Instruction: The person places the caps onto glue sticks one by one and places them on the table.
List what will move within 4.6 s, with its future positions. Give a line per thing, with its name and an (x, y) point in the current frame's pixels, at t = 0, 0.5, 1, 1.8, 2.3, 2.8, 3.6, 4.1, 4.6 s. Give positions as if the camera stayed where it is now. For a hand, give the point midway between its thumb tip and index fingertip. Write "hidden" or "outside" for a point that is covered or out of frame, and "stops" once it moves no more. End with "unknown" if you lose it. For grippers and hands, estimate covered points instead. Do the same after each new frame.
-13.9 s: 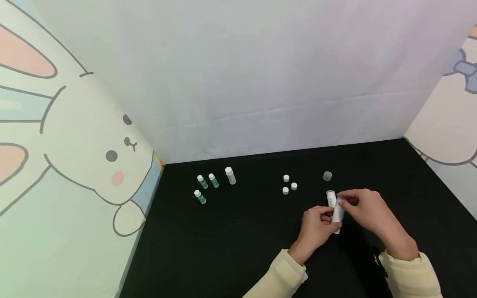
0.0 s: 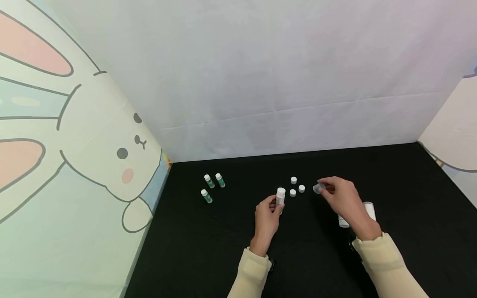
white glue stick: (279, 199) (285, 203) (290, 207) (295, 210) (297, 210) (299, 211) (302, 212) stops
clear plastic cap: (319, 188) (316, 189) (312, 191) (312, 191) (310, 191) (309, 192) (308, 195) stops
left hand: (282, 202) (287, 205) (294, 209) (298, 211) (300, 212) (302, 213) (305, 214) stops
right hand: (322, 188) (319, 188) (315, 191) (315, 190) (314, 191) (312, 192) (310, 195) stops

